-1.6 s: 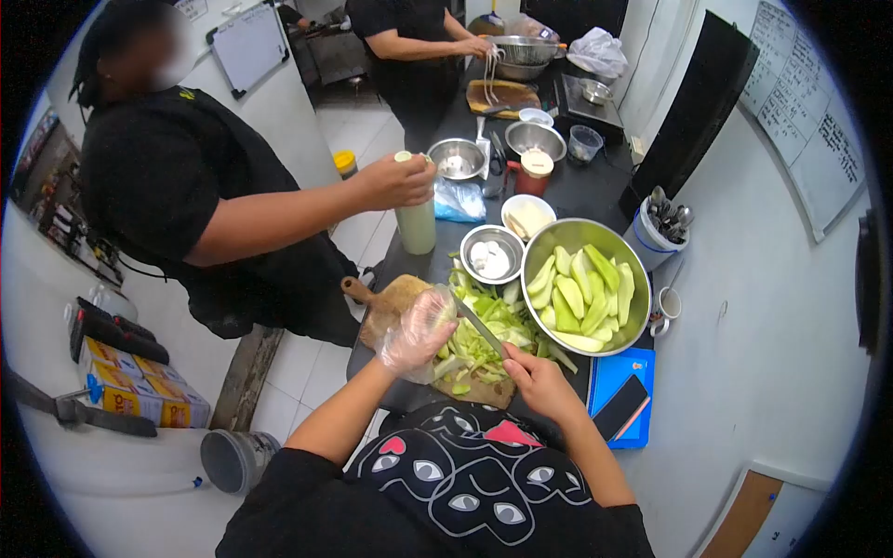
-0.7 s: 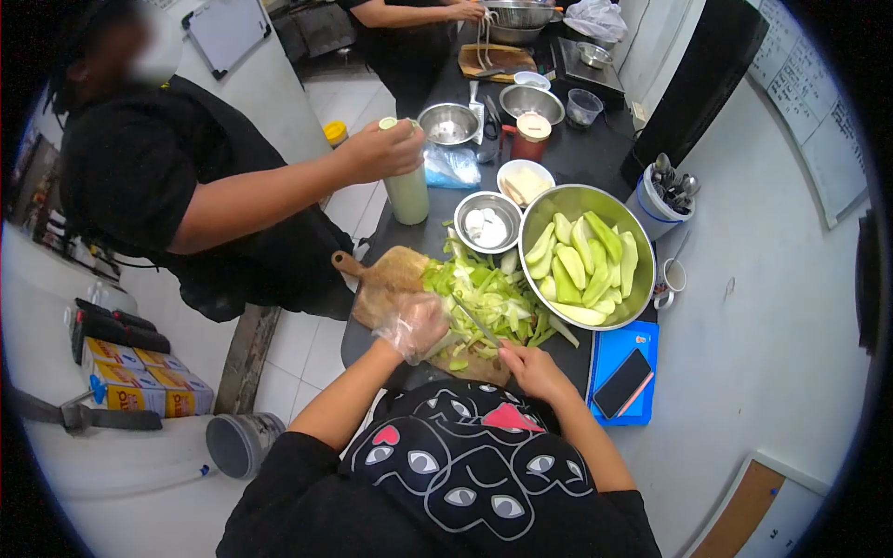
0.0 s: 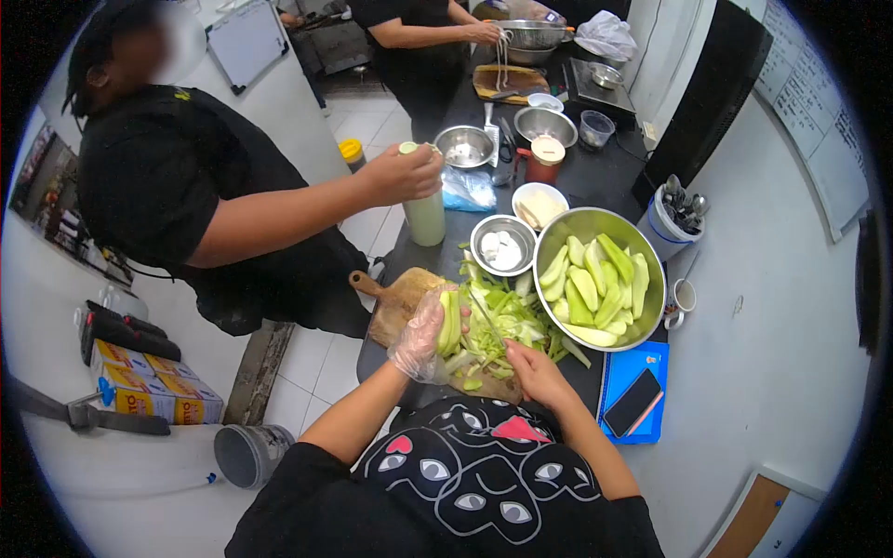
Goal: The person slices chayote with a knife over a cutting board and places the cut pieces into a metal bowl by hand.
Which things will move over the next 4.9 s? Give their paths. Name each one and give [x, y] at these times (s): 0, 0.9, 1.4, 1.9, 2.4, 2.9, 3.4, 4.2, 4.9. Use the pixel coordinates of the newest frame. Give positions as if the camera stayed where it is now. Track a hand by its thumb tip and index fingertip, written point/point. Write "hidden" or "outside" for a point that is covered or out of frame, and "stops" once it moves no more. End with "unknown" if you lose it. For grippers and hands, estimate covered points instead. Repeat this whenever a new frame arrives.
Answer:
kitchen knife: [495, 332] [484, 335] [519, 325] [509, 332] [504, 332] [501, 335] [508, 327] [504, 329] [502, 323]
peeled chayote piece: [449, 321] [449, 295] [461, 302] [465, 297] [466, 299] [467, 300] [465, 294] [472, 294] [474, 291]
left hand: [440, 306]/[452, 289] [451, 310]/[455, 269] [445, 293]/[468, 268] [450, 284]/[468, 265] [454, 282]/[475, 269] [459, 270]/[477, 263] [440, 258]/[473, 257] [453, 263]/[482, 258] [458, 257]/[480, 255]
right hand: [507, 352]/[502, 343] [501, 372]/[502, 345] [528, 364]/[528, 323] [527, 368]/[526, 319] [525, 369]/[522, 320] [515, 365]/[513, 321] [528, 361]/[526, 315] [522, 362]/[519, 315] [521, 352]/[521, 309]

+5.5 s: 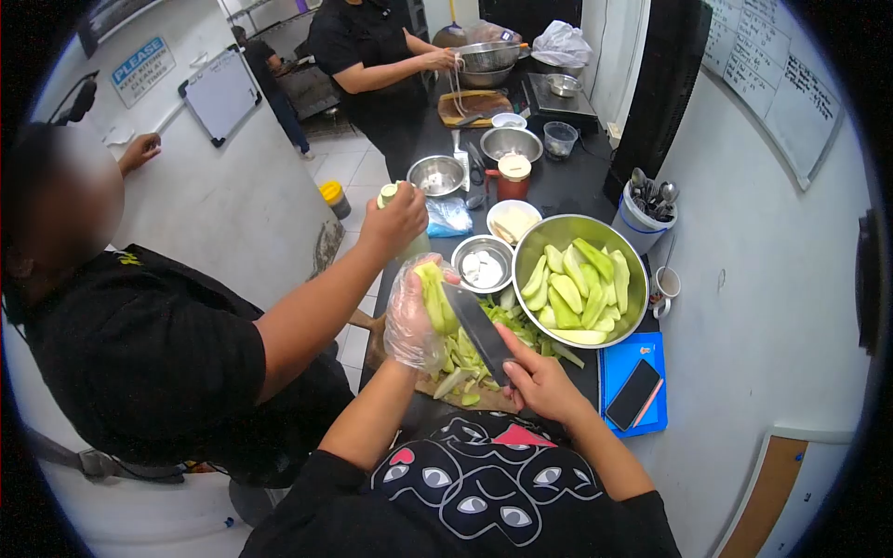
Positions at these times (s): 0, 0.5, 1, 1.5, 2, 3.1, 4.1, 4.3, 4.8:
kitchen knife: [483, 338] [471, 333] [468, 331] [469, 335] [462, 334] [473, 333] [482, 352] stops
peeled chayote piece: [435, 297] [433, 301] [433, 302] [435, 298] [438, 301] [454, 342] [431, 303] stops
left hand: [410, 271]/[438, 262] [408, 279]/[434, 265] [405, 282]/[436, 265] [408, 288]/[432, 268] [407, 280]/[438, 272] [430, 310]/[462, 311] [400, 282]/[438, 283] stops
right hand: [508, 369]/[499, 325] [500, 369]/[489, 326] [499, 372]/[489, 326] [503, 385]/[473, 342] [494, 382]/[468, 337] [495, 363]/[484, 323] [511, 383]/[497, 342] [512, 384]/[499, 343] [503, 381]/[491, 341]

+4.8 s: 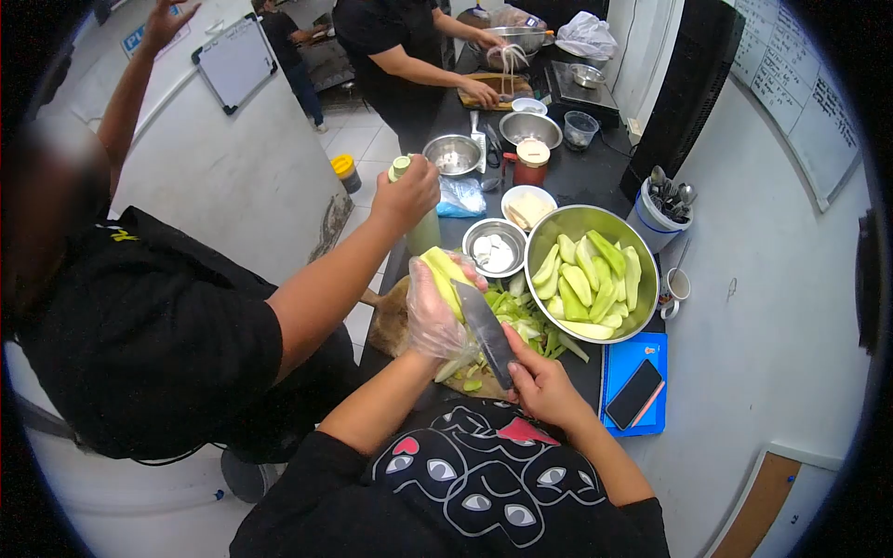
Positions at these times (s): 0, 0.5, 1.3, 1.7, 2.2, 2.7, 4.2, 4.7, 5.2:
kitchen knife: [488, 335] [495, 326] [471, 317] [468, 319] [477, 325] [510, 336] [492, 318] [488, 315] [492, 310]
peeled chayote piece: [446, 280] [444, 273] [434, 271] [434, 279] [451, 294] [456, 317] [438, 264] [449, 264] [459, 273]
left hand: [414, 260]/[455, 263] [408, 252]/[451, 250] [400, 276]/[441, 253] [402, 268]/[434, 264] [422, 265]/[449, 278] [428, 287]/[459, 291] [404, 254]/[422, 246] [425, 255]/[437, 249] [429, 258]/[453, 249]
right hand: [512, 370]/[503, 329] [525, 366]/[515, 323] [518, 378]/[491, 337] [512, 374]/[485, 333] [516, 376]/[491, 334] [531, 370]/[525, 335] [516, 369]/[519, 334] [510, 367]/[512, 331] [514, 362]/[517, 326]

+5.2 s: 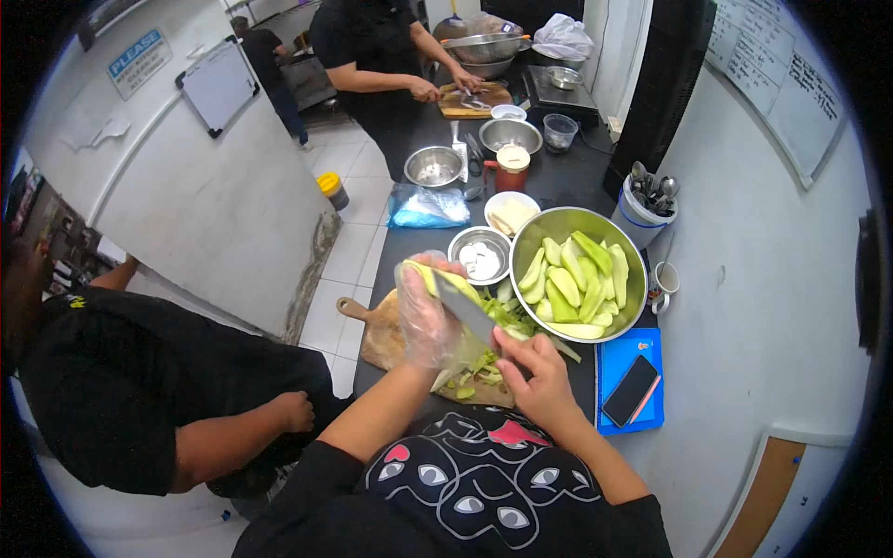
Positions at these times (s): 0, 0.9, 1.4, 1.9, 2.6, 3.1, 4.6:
kitchen knife: [473, 317] [464, 327] [457, 331] [471, 322] [460, 330] [461, 324] [496, 317]
left hand: [408, 270]/[431, 259] [383, 264]/[408, 250] [380, 269]/[416, 257] [393, 262]/[434, 254] [375, 272]/[410, 264] [381, 269]/[417, 263] [410, 243]/[446, 241]
right hand: [500, 366]/[499, 331] [492, 376]/[492, 341] [487, 377]/[484, 342] [491, 368]/[484, 342] [490, 375]/[487, 342] [493, 370]/[490, 339] [521, 362]/[515, 320]

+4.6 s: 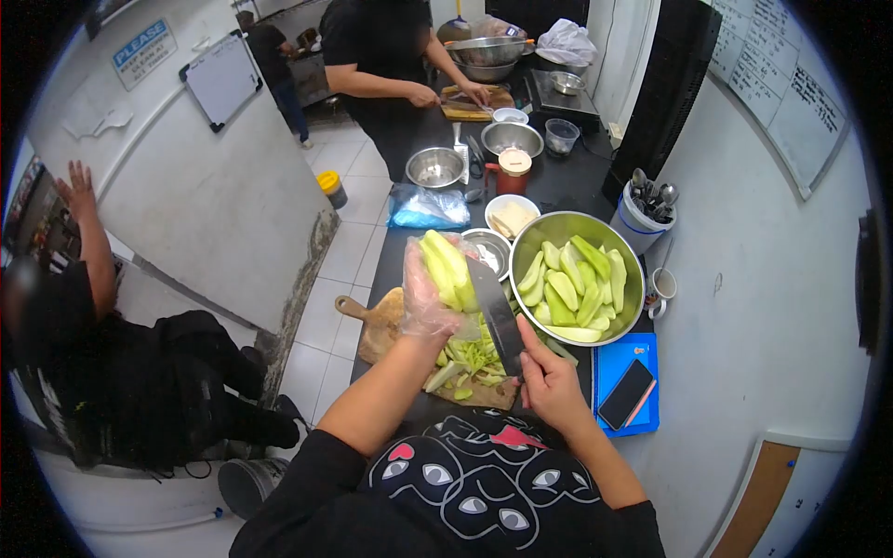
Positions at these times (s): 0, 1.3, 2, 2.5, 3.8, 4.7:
kitchen knife: [498, 318] [495, 307] [483, 299] [478, 321] [461, 320] [454, 334]
peeled chayote piece: [448, 271] [462, 291] [457, 292] [432, 274] [440, 286] [433, 303]
left hand: [413, 243]/[449, 242] [433, 255]/[474, 251] [437, 279]/[458, 275] [398, 263]/[426, 251] [399, 263]/[427, 263] [397, 280]/[431, 285]
right hand: [521, 364]/[516, 321] [512, 344]/[509, 303] [500, 346]/[502, 302] [494, 359]/[496, 322] [489, 372]/[479, 339] [484, 382]/[475, 353]

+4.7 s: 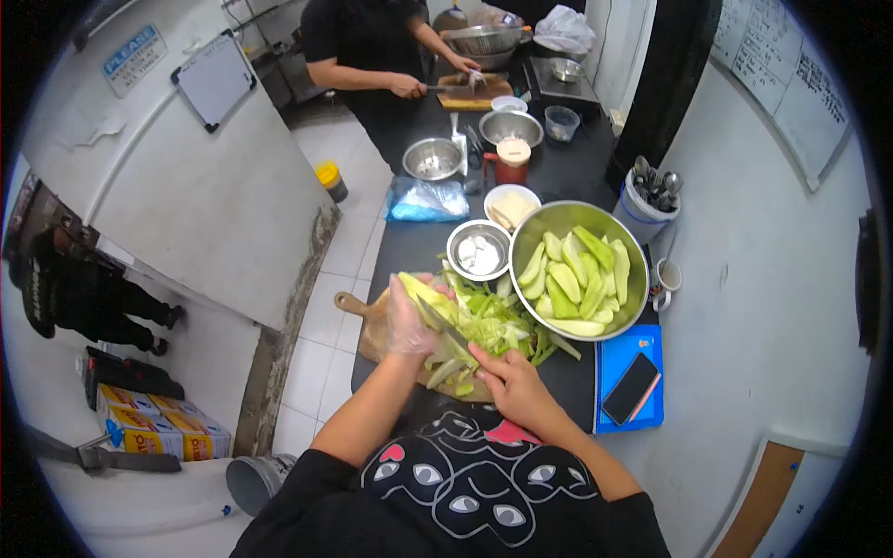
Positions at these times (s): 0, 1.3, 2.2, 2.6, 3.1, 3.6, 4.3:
kitchen knife: [451, 332] [453, 335] [479, 333] [470, 322] [455, 319] [458, 306] [448, 311]
peeled chayote piece: [430, 300] [418, 295] [432, 313] [428, 309] [459, 301] [443, 307] [459, 300]
left hand: [393, 277]/[427, 282] [380, 273]/[423, 281] [398, 281]/[438, 286] [403, 290]/[422, 284] [425, 299]/[441, 283] stops
right hand: [483, 381]/[473, 352] [487, 373]/[480, 347] [498, 352]/[488, 347] [487, 359]/[497, 325] [466, 353]/[497, 291] [466, 347]/[486, 295] [455, 349]/[493, 288]

